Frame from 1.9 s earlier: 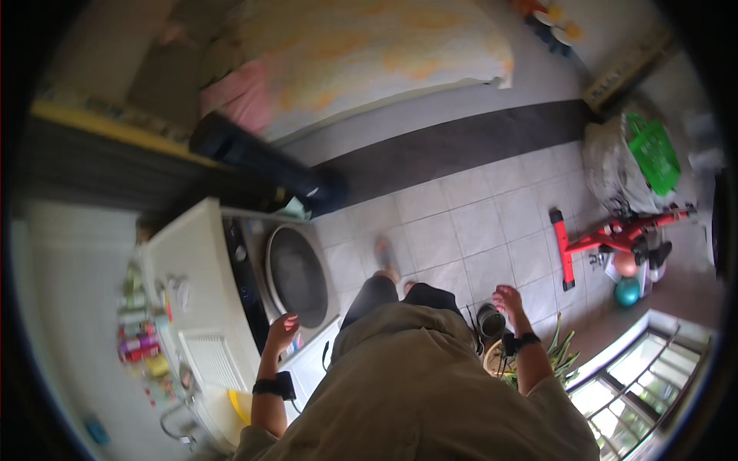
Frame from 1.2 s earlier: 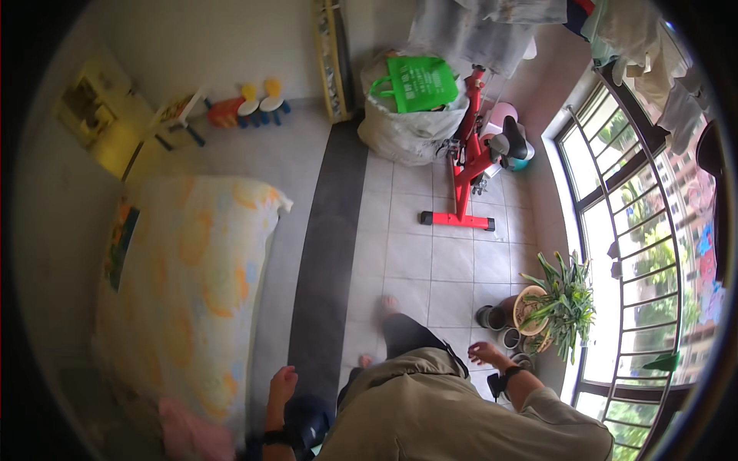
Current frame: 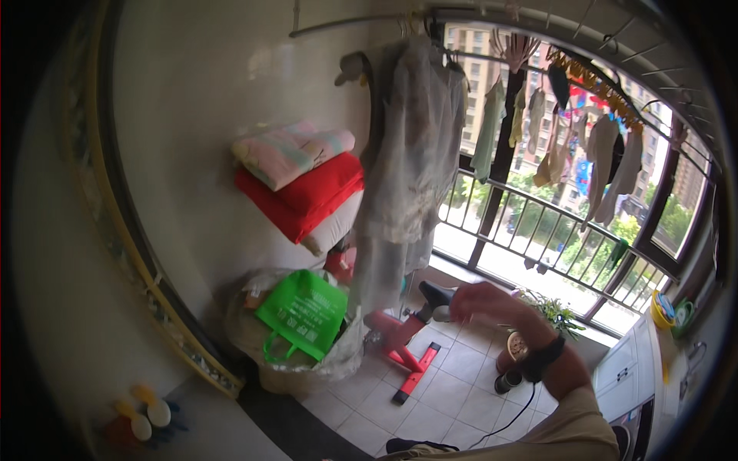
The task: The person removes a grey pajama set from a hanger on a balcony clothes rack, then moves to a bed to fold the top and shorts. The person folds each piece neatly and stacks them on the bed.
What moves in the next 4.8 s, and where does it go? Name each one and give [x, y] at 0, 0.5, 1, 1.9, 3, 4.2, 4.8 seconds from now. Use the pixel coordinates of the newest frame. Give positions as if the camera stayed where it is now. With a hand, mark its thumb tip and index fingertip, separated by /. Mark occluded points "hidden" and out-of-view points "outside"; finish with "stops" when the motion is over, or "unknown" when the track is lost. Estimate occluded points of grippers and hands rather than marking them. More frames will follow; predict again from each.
grey pajama shorts: [417, 150] [417, 150] [431, 142] [487, 413] outside hidden hidden
black clothes hanger: hidden [441, 33] [447, 35] [558, 364] hidden outside [547, 356]
left hand: outside [285, 434]/[282, 435] [268, 423]/[268, 428] [317, 400]/[314, 397] unknown
right hand: [460, 310]/[454, 313] [470, 36]/[466, 39] [443, 31]/[445, 40] [555, 388]/[554, 368] unknown

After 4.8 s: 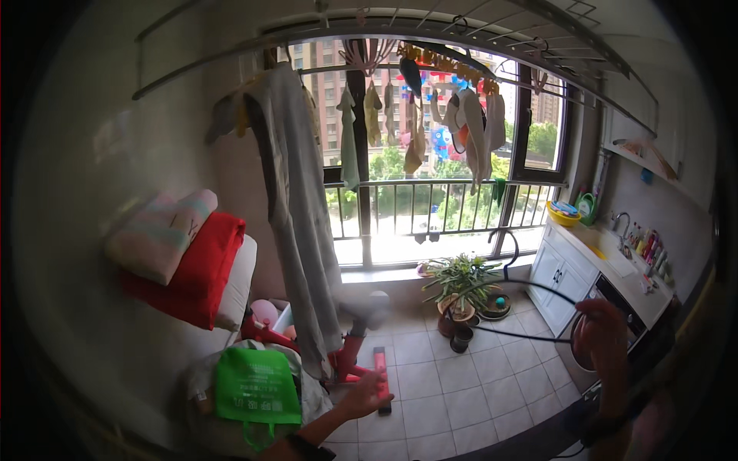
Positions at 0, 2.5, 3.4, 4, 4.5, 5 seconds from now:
black clothes hanger: [515, 300] [270, 89] stops
left hand: [393, 399]/[386, 370] [480, 115]/[483, 111] [445, 123]/[467, 121] [457, 102]/[465, 100] [488, 102]/[479, 86] [459, 122]/[494, 118]
right hand: [587, 322]/[579, 304] [511, 122]/[490, 105] [506, 163]/[493, 150] [498, 140]/[487, 121] [501, 138]/[488, 122] [517, 137]/[498, 122]

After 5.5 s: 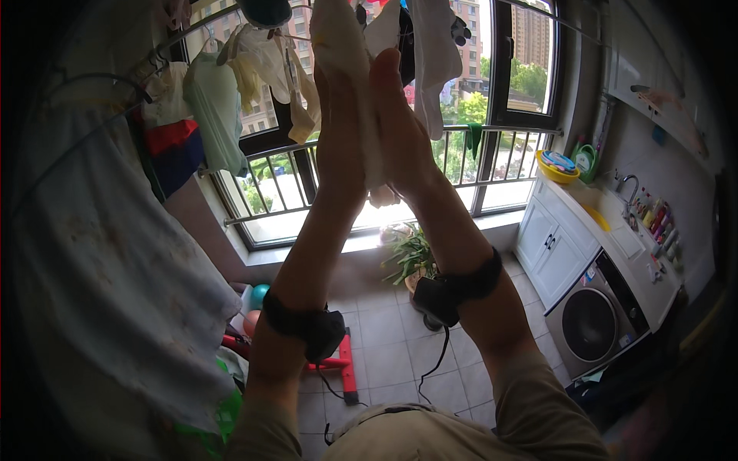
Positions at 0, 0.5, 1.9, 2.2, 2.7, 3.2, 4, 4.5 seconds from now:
grey pajama top: [121, 259] [121, 259] [121, 259] [121, 259] [121, 259] [152, 241] outside outside
white cartoon hand towel: [352, 81] [338, 43] [364, 71] stops
left hand: [354, 102]/[335, 66] [338, 93]/[351, 73] [329, 424]/[327, 410] [300, 451]/[301, 435] outside outside outside outside
right hand: [396, 57]/[345, 41] [357, 88]/[372, 28] [431, 381]/[426, 382] outside unknown

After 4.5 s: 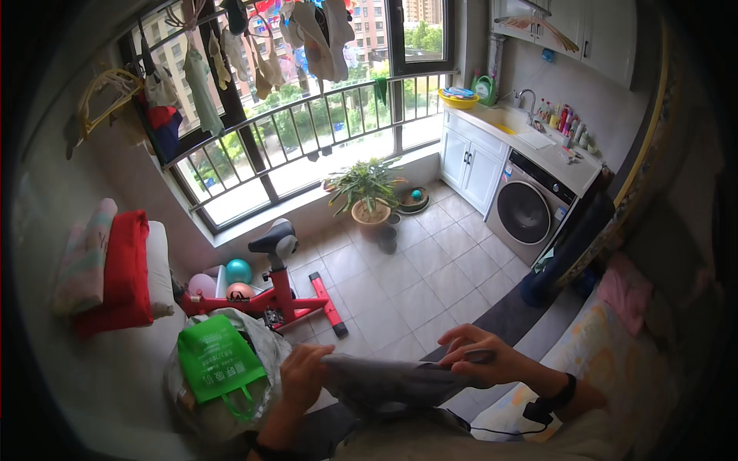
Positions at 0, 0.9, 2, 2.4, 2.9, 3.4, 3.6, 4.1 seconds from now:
grey pajama top: [392, 383] [355, 339] [378, 355] [374, 337] [377, 376] [366, 370] [354, 370] hidden
dark grey clothes hanger: [444, 365] [439, 346] [422, 339] [415, 302] [390, 311] [315, 309] [336, 188] [171, 21]
left hand: [326, 359]/[327, 349] [284, 293]/[313, 293] [339, 338]/[341, 322] [342, 318]/[345, 305] [381, 340]/[386, 346] [324, 336]/[335, 335] [314, 348]/[319, 343] [283, 353]/[284, 346]
right hand: [455, 371]/[444, 365] [466, 347]/[452, 344] [478, 339]/[468, 344] [478, 329]/[465, 335] [452, 336]/[443, 313] [397, 351]/[388, 355] [395, 245]/[386, 260] outside/[217, 17]

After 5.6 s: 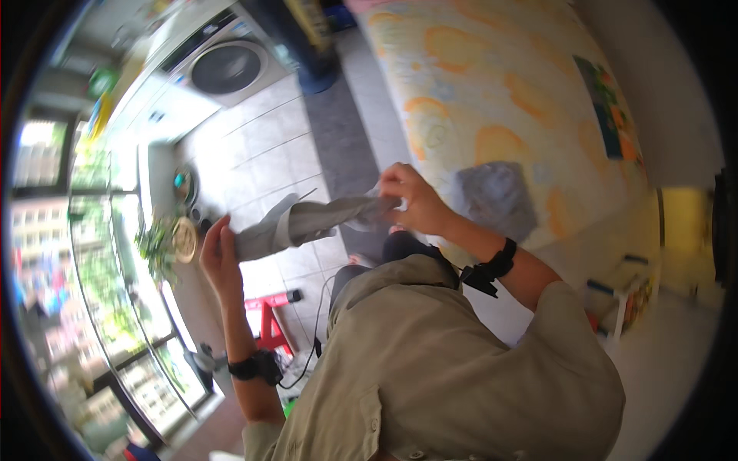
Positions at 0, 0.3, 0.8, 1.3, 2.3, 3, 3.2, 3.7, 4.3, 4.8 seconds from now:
grey pajama top: [311, 221] [371, 193] [395, 187] [457, 137] [486, 56] [465, 6] [440, 2] outside [486, 73] [473, 90]
left hand: [224, 229]/[225, 218] [270, 181]/[269, 172] [329, 156]/[328, 145] [445, 117]/[432, 115] [478, 111]/[470, 65] outside outside outside [491, 8]/[492, 7] [401, 61]/[402, 57]
right hand: [381, 215]/[388, 203] [405, 237]/[416, 217] [460, 221]/[479, 218] [489, 129]/[476, 140] [499, 44]/[496, 45] [528, 2]/[532, 3] [523, 5]/[532, 6] [513, 1]/[529, 12] [558, 66]/[565, 75] [442, 108]/[442, 110]

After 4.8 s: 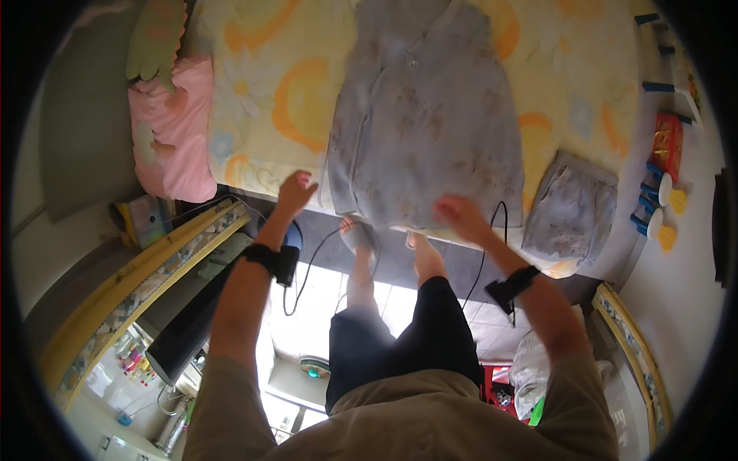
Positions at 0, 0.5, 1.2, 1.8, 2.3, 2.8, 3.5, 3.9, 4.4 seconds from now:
grey pajama top: [424, 121] [423, 138] [375, 122] [427, 137] [434, 136] [425, 131] [418, 129] [419, 131] [416, 136]
grey charging cable: hidden hidden [241, 123] [288, 100] stops
left hand: [317, 185]/[308, 174] [330, 204]/[323, 205] [178, 149]/[179, 140] [329, 201]/[327, 194] [316, 216]/[315, 216] [312, 143]/[310, 130] [326, 57]/[324, 62] [330, 129]/[322, 129] [349, 175]/[336, 171]
right hand: [437, 207]/[437, 205] [360, 234]/[363, 215] [233, 198]/[230, 168] [526, 210]/[534, 205] [531, 230]/[530, 230] [529, 155]/[531, 148] [538, 80]/[536, 82] [521, 142]/[517, 147] [505, 217]/[509, 216]

